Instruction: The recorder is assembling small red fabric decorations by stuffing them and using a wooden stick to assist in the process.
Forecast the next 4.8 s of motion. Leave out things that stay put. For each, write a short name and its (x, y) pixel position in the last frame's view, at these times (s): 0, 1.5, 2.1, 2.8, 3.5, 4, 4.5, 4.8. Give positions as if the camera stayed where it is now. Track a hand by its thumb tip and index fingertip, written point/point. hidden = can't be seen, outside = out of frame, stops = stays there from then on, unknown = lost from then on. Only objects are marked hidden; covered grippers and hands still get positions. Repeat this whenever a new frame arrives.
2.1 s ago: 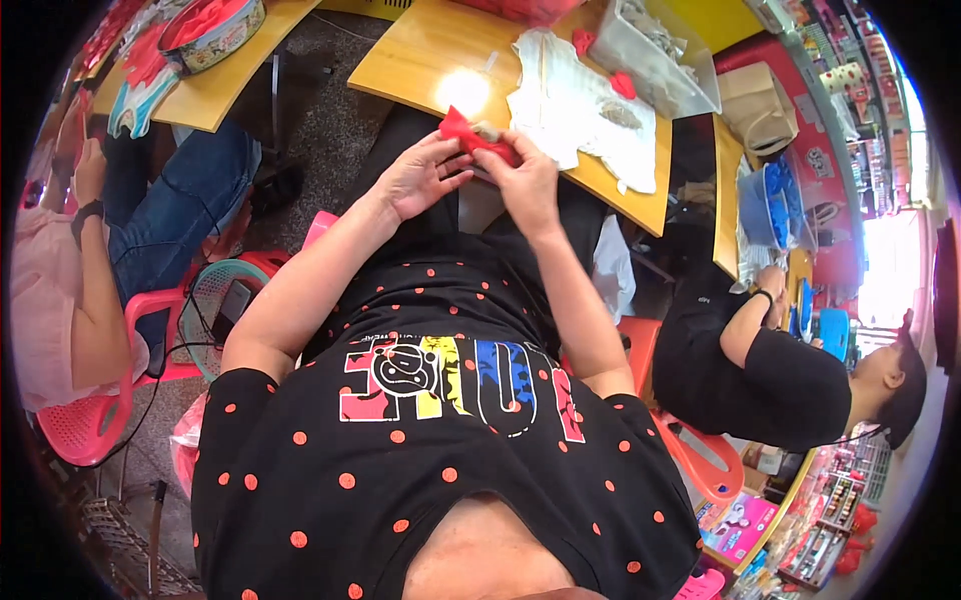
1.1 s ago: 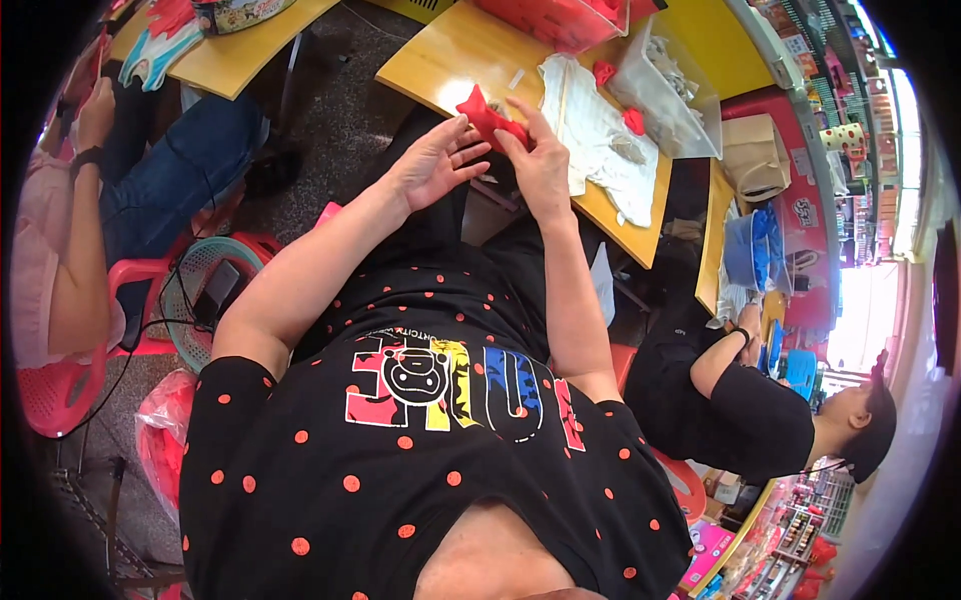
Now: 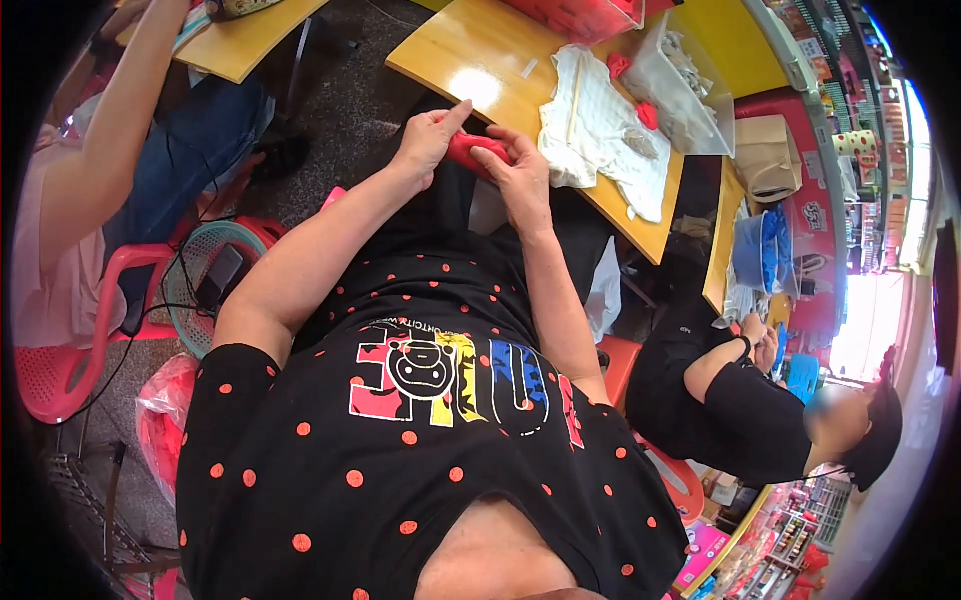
red stuffed fabric decoration: (479, 150) (480, 109) (528, 110) (493, 137) (523, 111) (472, 158) (528, 103) (526, 108)
left hand: (467, 106)/(465, 127) (477, 116)/(482, 105) (464, 115)/(478, 123) (498, 145)/(501, 130) (468, 124)/(476, 130) (487, 131)/(502, 146) (478, 143)/(493, 155) (479, 145)/(489, 143)
right hand: (485, 146)/(486, 140) (494, 137)/(498, 121) (543, 110)/(545, 106) (510, 146)/(512, 139) (532, 101)/(537, 105) (508, 154)/(504, 120) (533, 113)/(542, 113) (534, 119)/(544, 122)

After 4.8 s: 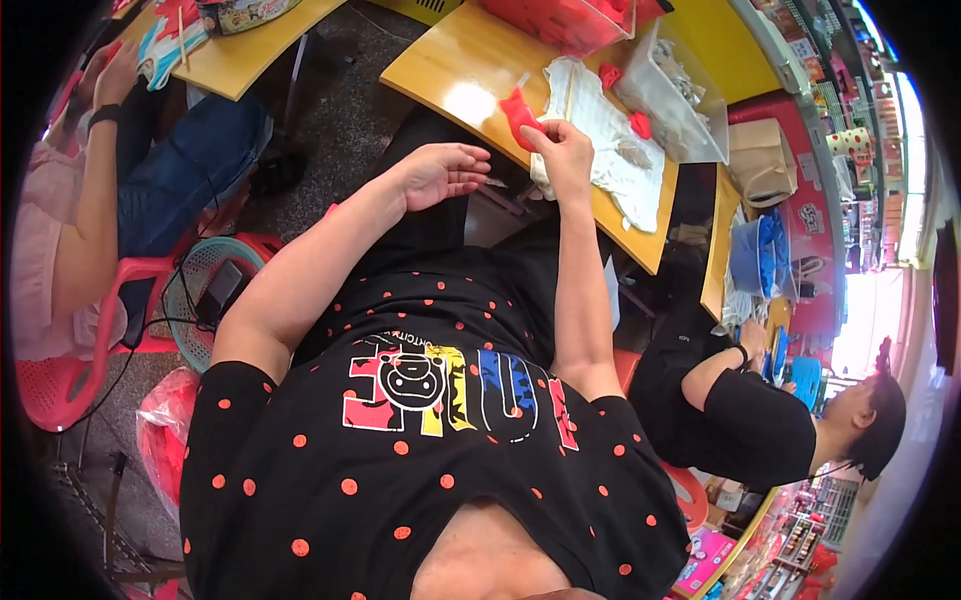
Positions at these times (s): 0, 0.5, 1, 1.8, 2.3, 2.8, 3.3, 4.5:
red stuffed fabric decoration: (521, 118) (501, 163) (496, 175) (494, 169) (543, 117) (482, 146) (471, 148) (485, 152)
left hand: (475, 157)/(485, 154) (487, 145)/(487, 143) (484, 141)/(489, 147) (481, 147)/(485, 145) (449, 121)/(461, 132) (461, 114)/(476, 128) (463, 126)/(469, 131) (472, 126)/(473, 133)
right hand: (530, 130)/(539, 132) (500, 183)/(504, 167) (502, 194)/(504, 191) (499, 183)/(512, 164) (562, 133)/(558, 124) (492, 133)/(489, 129) (495, 146)/(480, 162) (486, 164)/(487, 155)

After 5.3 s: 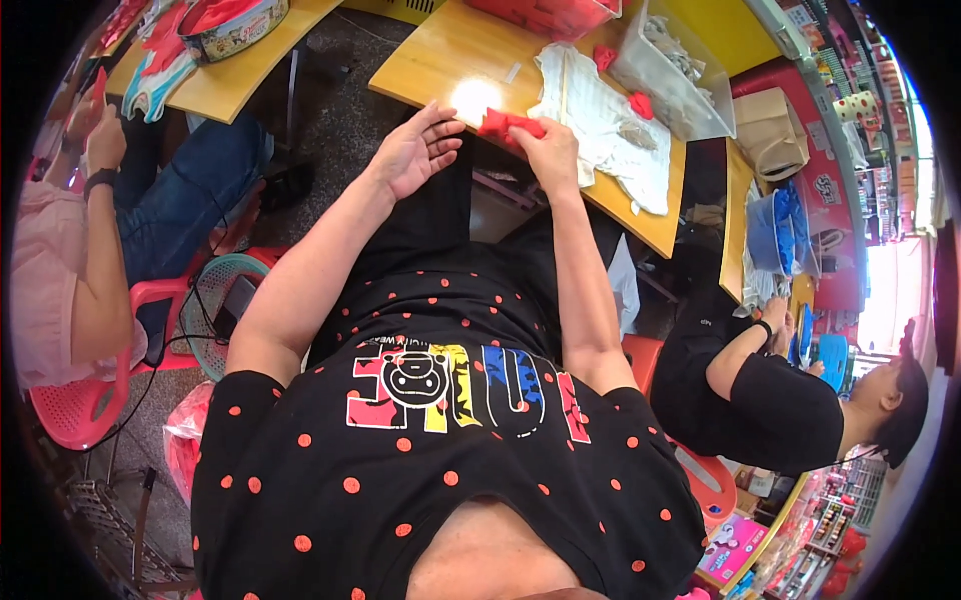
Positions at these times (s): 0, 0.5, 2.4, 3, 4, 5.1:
red stuffed fabric decoration: (509, 127) (489, 125) (485, 147) (485, 162) (503, 172) (495, 195)
left hand: (432, 106)/(454, 114) (472, 144)/(465, 114) (465, 133)/(471, 129) (467, 133)/(475, 132) (484, 157)/(487, 154) (484, 159)/(488, 176)
right hand: (515, 121)/(515, 119) (491, 123)/(501, 126) (494, 162)/(498, 153) (500, 177)/(494, 184) (512, 176)/(516, 174) (491, 183)/(487, 179)

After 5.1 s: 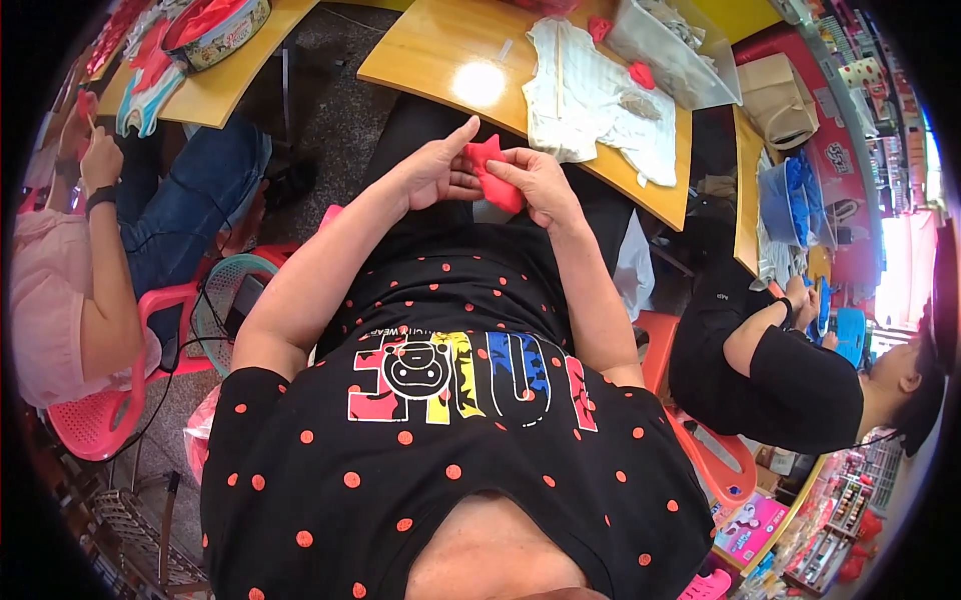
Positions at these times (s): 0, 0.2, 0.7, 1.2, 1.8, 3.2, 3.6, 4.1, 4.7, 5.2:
red stuffed fabric decoration: (495, 175) (497, 170) (510, 127) (493, 143) (571, 192) hidden hidden hidden hidden hidden
small crumpled red fabric piece: (641, 73) (641, 73) (641, 73) (641, 73) (641, 73) (641, 73) (641, 73) (639, 76) (566, 67) (525, 68)
left hand: (481, 140)/(487, 156) (483, 145)/(486, 154) (454, 108)/(473, 123) (488, 145)/(491, 132) (481, 143)/(499, 166) (475, 180)/(484, 184) (482, 182)/(493, 189) (490, 180)/(498, 184) (555, 68)/(553, 60) (514, 59)/(519, 58)
right hand: (489, 163)/(486, 160) (495, 160)/(492, 155) (524, 133)/(519, 125) (505, 156)/(503, 127) (587, 207)/(587, 184) (659, 283)/(660, 277) (681, 137)/(680, 130) (644, 76)/(648, 77) (580, 79)/(576, 76) (565, 84)/(572, 74)

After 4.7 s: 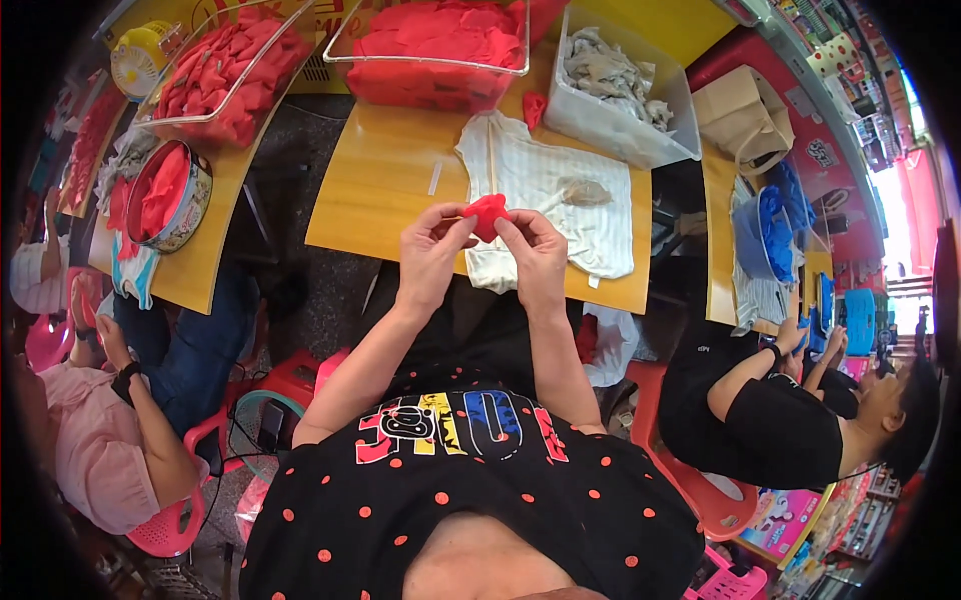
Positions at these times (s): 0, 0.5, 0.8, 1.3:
small crumpled red fabric piece: (485, 214) (451, 210) (441, 210) (435, 210)
thin wooden stick: (493, 168) (493, 168) (494, 181) (448, 192)
left hand: (473, 221)/(472, 206) (438, 205)/(445, 198) (426, 201)/(436, 199) (424, 202)/(432, 205)
right hand: (502, 220)/(500, 214) (500, 201)/(507, 186) (492, 202)/(498, 188) (478, 230)/(476, 208)

